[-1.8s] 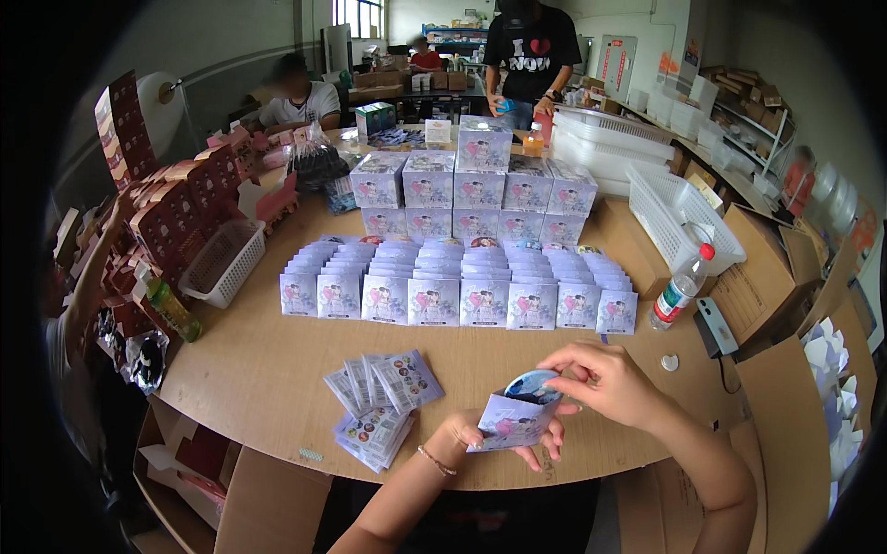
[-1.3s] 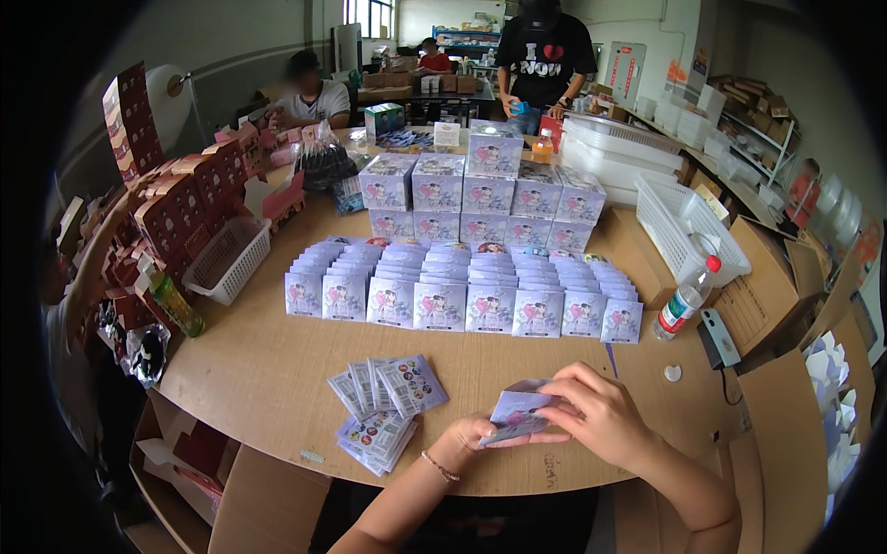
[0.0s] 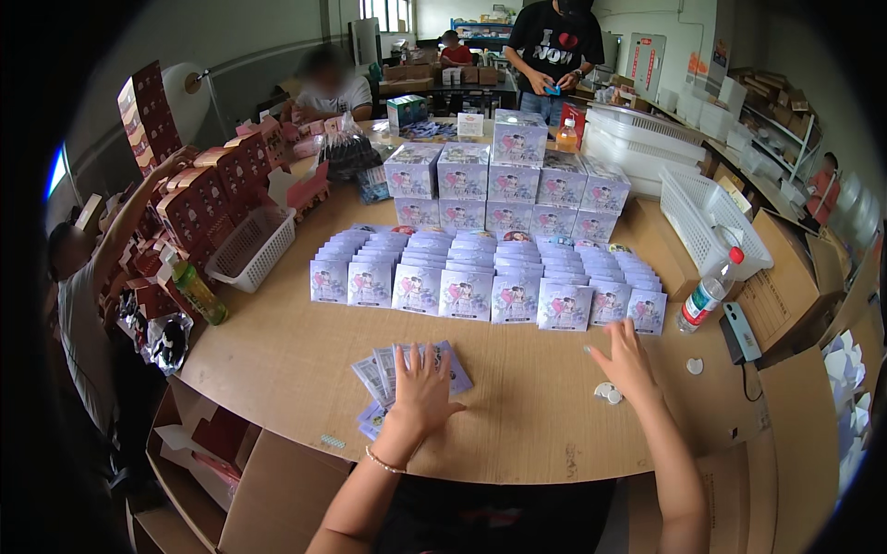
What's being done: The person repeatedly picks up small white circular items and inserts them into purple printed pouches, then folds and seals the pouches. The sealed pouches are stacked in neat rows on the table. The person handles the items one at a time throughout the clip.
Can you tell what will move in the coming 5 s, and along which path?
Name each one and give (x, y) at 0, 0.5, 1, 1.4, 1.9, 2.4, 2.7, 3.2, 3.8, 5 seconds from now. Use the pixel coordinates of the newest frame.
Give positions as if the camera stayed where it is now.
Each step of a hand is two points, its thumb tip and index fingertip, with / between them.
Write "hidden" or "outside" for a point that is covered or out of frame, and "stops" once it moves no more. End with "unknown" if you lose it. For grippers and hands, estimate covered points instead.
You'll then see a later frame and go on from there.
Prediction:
purple printed pouch: (443, 368) (529, 405) (564, 420) (561, 417) (553, 413) (550, 415) (549, 414) (552, 415) (551, 414) (538, 400)
small white round cutter: (608, 393) (602, 379) (584, 401) (575, 406) (574, 403) (573, 405) (572, 404) (566, 407) (564, 403) (550, 406)
left hand: (462, 398)/(445, 349) (514, 402)/(512, 389) (543, 415)/(544, 405) (542, 413)/(544, 401) (537, 412)/(540, 402) (539, 414)/(538, 405) (539, 413)/(538, 405) (538, 409)/(540, 402) (538, 400)/(540, 400) (522, 372)/(521, 377)
right hand: (591, 357)/(610, 331) (598, 388)/(599, 385) (583, 406)/(582, 398) (570, 411)/(570, 407) (568, 410)/(569, 407) (571, 408)/(572, 403) (566, 409)/(568, 402) (561, 410)/(564, 406) (558, 408)/(562, 405) (548, 413)/(552, 406)

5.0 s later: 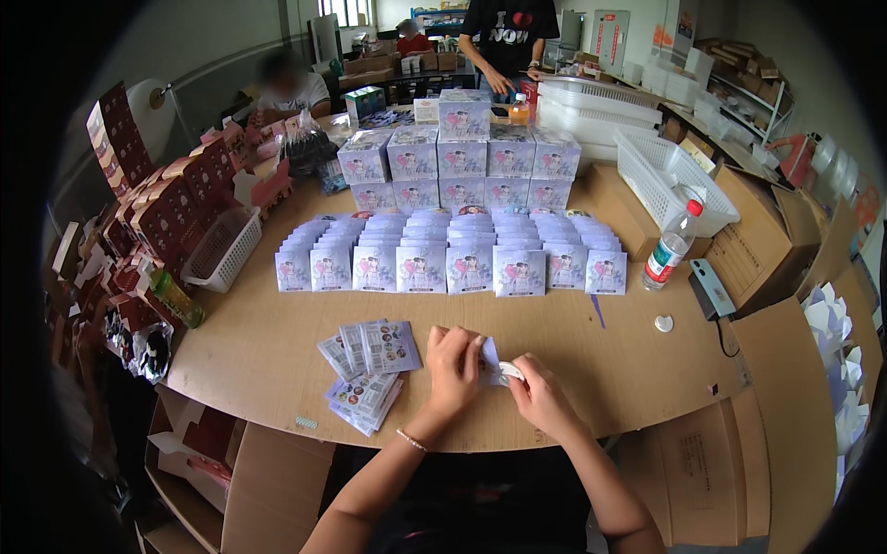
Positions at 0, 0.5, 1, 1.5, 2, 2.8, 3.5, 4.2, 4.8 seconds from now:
purple printed pouch: (488, 361) (494, 332) (492, 340) (495, 344) (498, 341) (450, 295) (422, 279) (423, 311) (423, 311)
purple printed pouch: (391, 346) (391, 346) (391, 346) (391, 346) (391, 346) (391, 346) (397, 346) (498, 375) (510, 374)
small white round cutter: (510, 371) (570, 375) (570, 382) (569, 389) (569, 389) (569, 389) (570, 385) (571, 382) (536, 368)
round dark multicolored picture badge: hidden hidden (491, 342) (506, 331) (509, 327) hidden hidden hidden hidden
left hand: (478, 338)/(478, 344) (459, 300)/(475, 313) (518, 368)/(479, 308) (512, 369)/(480, 309) (512, 363)/(477, 305) (480, 337)/(430, 301) (415, 380)/(399, 316) (493, 378)/(492, 370) (503, 374)/(501, 369)
right hand: (510, 379)/(514, 371) (552, 369)/(562, 349) (543, 368)/(540, 345) (529, 328)/(530, 326) (527, 329)/(531, 323) (468, 287)/(472, 286) (434, 291)/(435, 261) (572, 373)/(590, 365) (534, 375)/(532, 367)

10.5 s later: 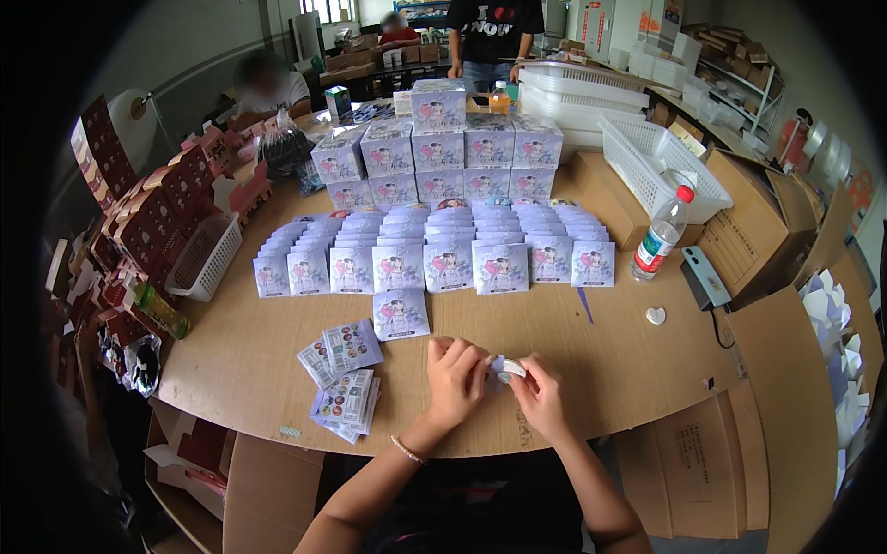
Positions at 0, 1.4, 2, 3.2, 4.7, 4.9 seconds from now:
purple printed pouch: (401, 313) (402, 318) (398, 269) stops
purple printed pouch: (493, 370) (410, 366) (420, 365) (434, 360) stops
small white round cutter: (511, 368) hidden hidden hidden (551, 372) (551, 372)
round pink and white picture badge: hidden (411, 372) (419, 367) (443, 354) (437, 353) (441, 362)
left hand: (485, 358)/(486, 358) (450, 376)/(376, 347) (460, 380)/(375, 340) (455, 379)/(404, 331) (464, 381)/(394, 339) (465, 385)/(400, 338)
right hand: (509, 376)/(514, 372) (418, 334)/(406, 287) (413, 285)/(404, 244) (447, 367)/(450, 360) (457, 348)/(461, 346) (449, 358)/(453, 349)

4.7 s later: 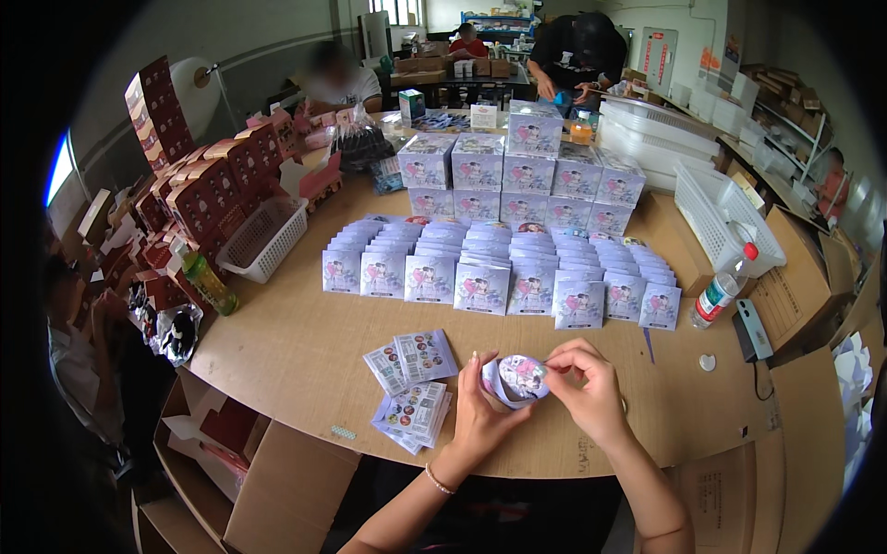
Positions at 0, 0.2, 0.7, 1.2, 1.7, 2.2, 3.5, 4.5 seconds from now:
purple printed pouch: (509, 386) (513, 386) (556, 372) (626, 320) (619, 303) (617, 306) (595, 328) (612, 338)
left hand: (531, 404)/(477, 356) (530, 407)/(484, 355) (575, 394)/(525, 343) (597, 362)/(588, 313) (590, 366)/(573, 323) (585, 358)/(565, 314) (614, 372)/(577, 310) (600, 370)/(590, 306)
right hand: (543, 373)/(547, 371) (531, 381)/(536, 373) (569, 387)/(571, 372) (633, 319)/(636, 301) (621, 317)/(629, 286) (616, 329)/(626, 282) (604, 342)/(607, 332) (620, 353)/(624, 342)

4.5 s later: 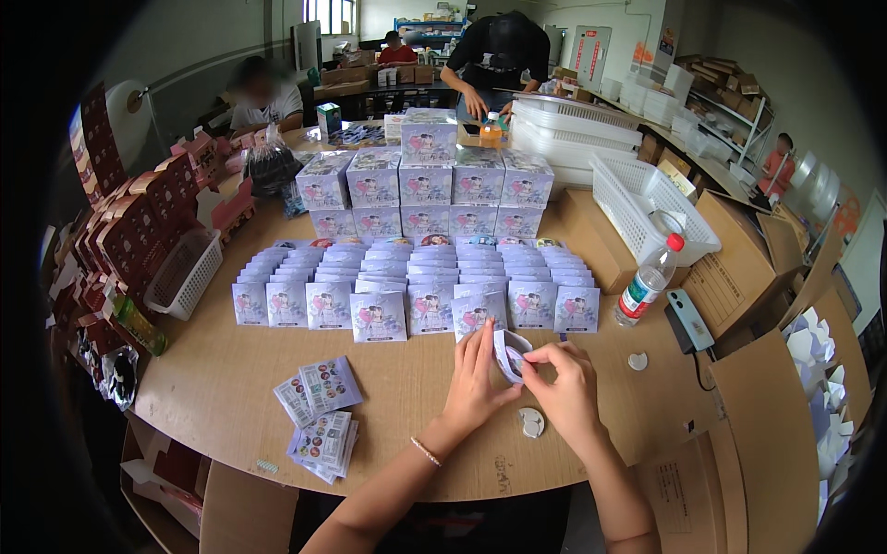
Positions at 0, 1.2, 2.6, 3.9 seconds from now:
purple printed pouch: (511, 356) (530, 314) stops
purple printed pouch: (330, 384) (330, 384) (389, 390) (457, 411)
small white round cutter: (531, 422) (531, 422) (518, 392) (482, 391)
left hand: (515, 384)/(490, 321) (509, 381)/(472, 333) (389, 386)/(394, 378) (458, 392)/(455, 392)
right hand: (527, 368)/(530, 357) (535, 329)/(546, 294) (515, 398)/(521, 394) (484, 399)/(482, 394)

